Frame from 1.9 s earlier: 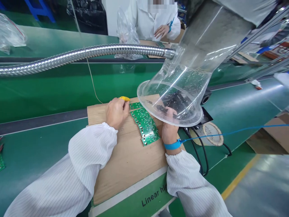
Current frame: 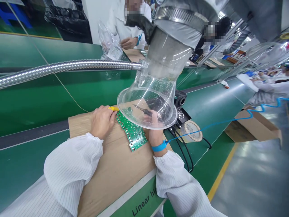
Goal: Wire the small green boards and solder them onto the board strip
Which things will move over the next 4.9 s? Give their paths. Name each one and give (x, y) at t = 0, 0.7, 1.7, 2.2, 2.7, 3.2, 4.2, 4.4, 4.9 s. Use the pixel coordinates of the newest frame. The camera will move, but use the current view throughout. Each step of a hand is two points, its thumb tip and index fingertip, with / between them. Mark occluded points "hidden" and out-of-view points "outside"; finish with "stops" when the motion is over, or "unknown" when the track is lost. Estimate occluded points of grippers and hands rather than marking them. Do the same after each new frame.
black soldering iron: (148, 113) (148, 113) (149, 112) (200, 124) (203, 124) (216, 109) (193, 104) stops
thin solder wire: (70, 95) (70, 95) (70, 93) (39, 102) outside outside outside outside outside
left hand: (113, 111)/(114, 116) (113, 111)/(114, 117) (114, 110)/(114, 115) (90, 128)/(88, 132) (73, 133)/(68, 138) unknown
right hand: (155, 110)/(149, 110) (155, 110)/(149, 110) (157, 111)/(151, 109) (215, 124)/(201, 121) (217, 120)/(204, 120) (231, 103)/(221, 107) (200, 102)/(195, 102) (202, 103)/(196, 103) (199, 115)/(192, 118)

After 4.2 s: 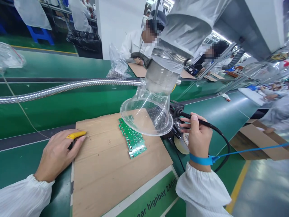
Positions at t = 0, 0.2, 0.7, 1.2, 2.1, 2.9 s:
thin solder wire: (27, 118) (28, 118) (27, 117) (64, 110) (67, 106) (67, 106)
left hand: (85, 139)/(82, 133) (84, 139)/(82, 133) (84, 139)/(83, 134) (89, 143)/(71, 156) (87, 142)/(68, 155) unknown
right hand: (194, 115)/(190, 114) (195, 116)/(192, 116) (193, 126)/(188, 129) (165, 140)/(160, 146) (162, 139)/(158, 145) (162, 140)/(158, 145)

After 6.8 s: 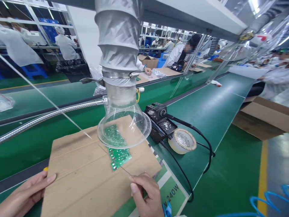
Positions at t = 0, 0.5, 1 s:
thin solder wire: (84, 131) (92, 140) (87, 133)

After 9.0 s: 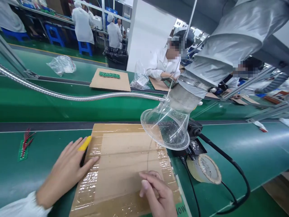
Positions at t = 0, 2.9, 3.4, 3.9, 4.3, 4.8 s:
thin solder wire: (156, 124) hidden hidden (161, 131) (161, 137) (161, 137)
tape-edged cardboard sheet: (126, 169) (134, 157) stops
small green board with red wires: (24, 148) hidden hidden (117, 159) stops

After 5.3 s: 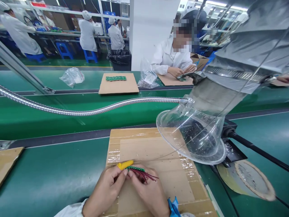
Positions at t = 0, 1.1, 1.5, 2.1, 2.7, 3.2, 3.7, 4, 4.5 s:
left hand: (129, 173)/(131, 180) (130, 170)/(127, 180) (133, 171)/(126, 182) (130, 170)/(126, 183) (130, 169)/(128, 181) stops
right hand: (130, 172)/(126, 174) (131, 172)/(130, 182) (131, 173)/(131, 180) (132, 173)/(133, 180) (131, 172)/(135, 180) (133, 172)/(131, 185) (132, 172)/(132, 181) (131, 173)/(130, 180) (132, 173)/(133, 181)

